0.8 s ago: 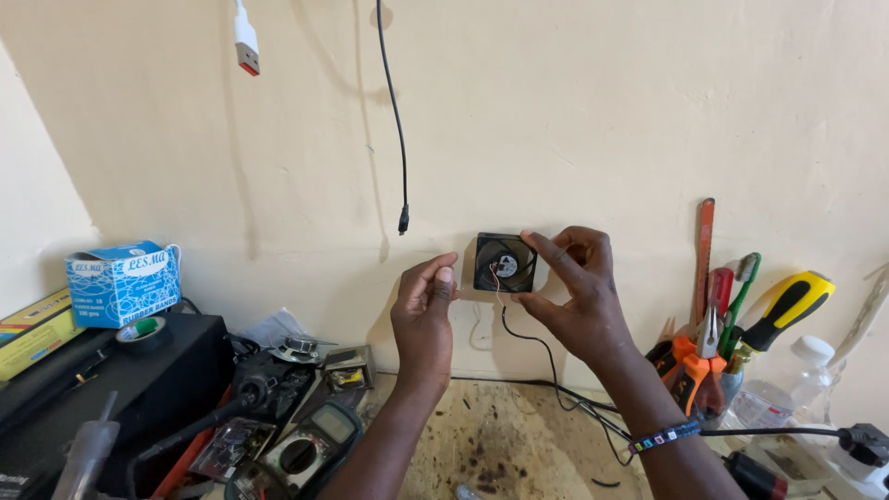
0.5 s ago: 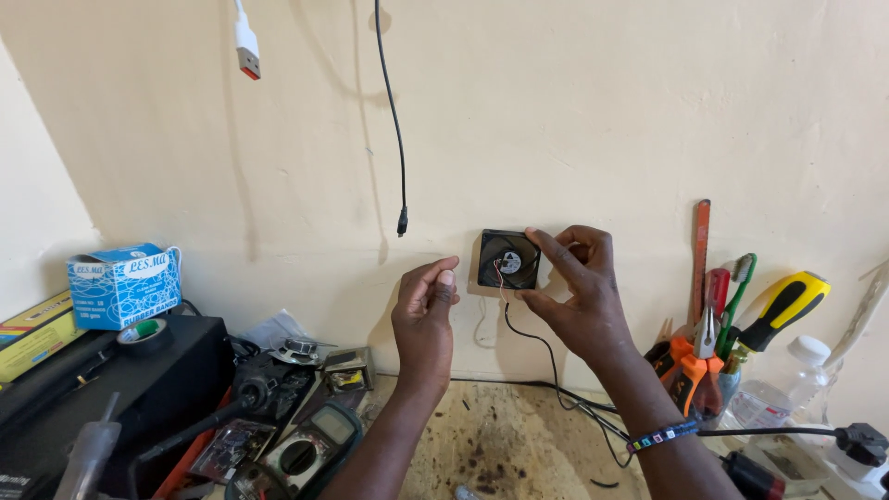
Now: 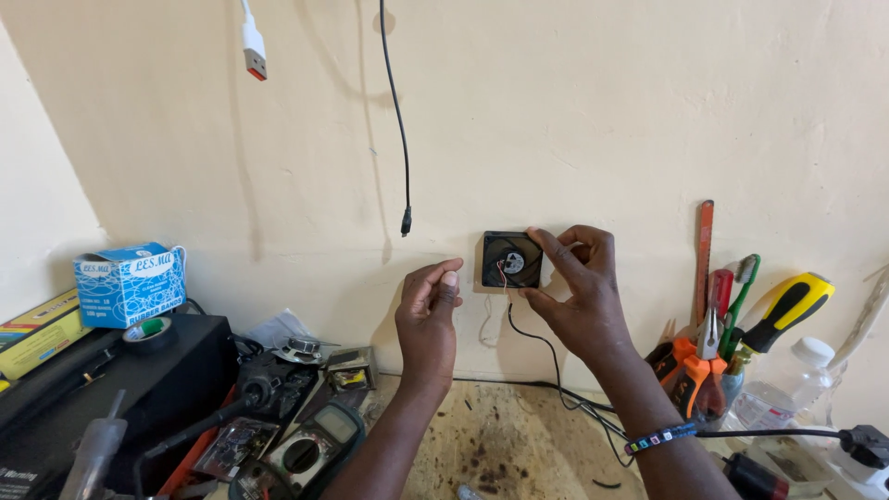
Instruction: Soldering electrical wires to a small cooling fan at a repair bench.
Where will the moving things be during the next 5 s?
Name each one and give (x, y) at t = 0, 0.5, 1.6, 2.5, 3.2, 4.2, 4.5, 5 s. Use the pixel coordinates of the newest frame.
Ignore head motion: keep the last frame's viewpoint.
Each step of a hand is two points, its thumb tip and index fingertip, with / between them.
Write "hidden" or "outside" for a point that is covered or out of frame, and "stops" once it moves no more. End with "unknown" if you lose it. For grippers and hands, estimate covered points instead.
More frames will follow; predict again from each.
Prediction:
small black cooling fan: (511, 260) (513, 258) (511, 261) (507, 336) (511, 355) (515, 405) (502, 353) (494, 328)
thin black fan power wire: (556, 361) (556, 359) (555, 363) (552, 456) (555, 472) (568, 487) (565, 470) (558, 471)
left hand: (451, 277)/(458, 257) (484, 291)/(478, 230) (491, 285)/(491, 227) (498, 375)/(484, 308) (492, 388)/(497, 325) (501, 438)/(494, 371) (490, 394)/(472, 328) (487, 368)/(466, 310)
right hand: (526, 290)/(534, 229) (529, 291)/(533, 228) (529, 293)/(532, 230) (541, 373)/(538, 298) (535, 390)/(526, 325) (544, 394)/(521, 378) (537, 399)/(522, 392) (516, 431)/(484, 422)

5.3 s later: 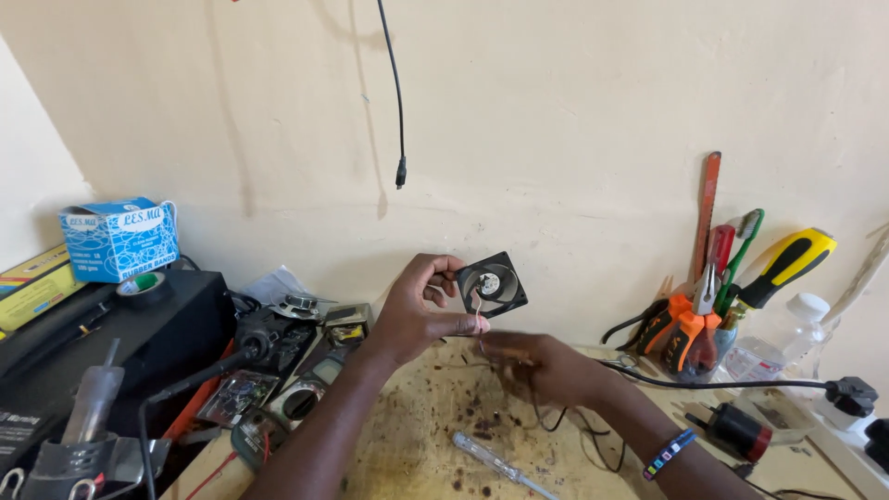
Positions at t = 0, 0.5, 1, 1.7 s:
small black cooling fan: (490, 285) (512, 365) (516, 359) (517, 360)
thin black fan power wire: (547, 425) (573, 467) stops
left hand: (480, 327)/(457, 270) (496, 398)/(489, 337) (505, 400)/(496, 330) (506, 405)/(499, 330)
right hand: (506, 371)/(475, 362) (559, 356)/(554, 361) (551, 393)/(533, 334) (540, 402)/(532, 338)

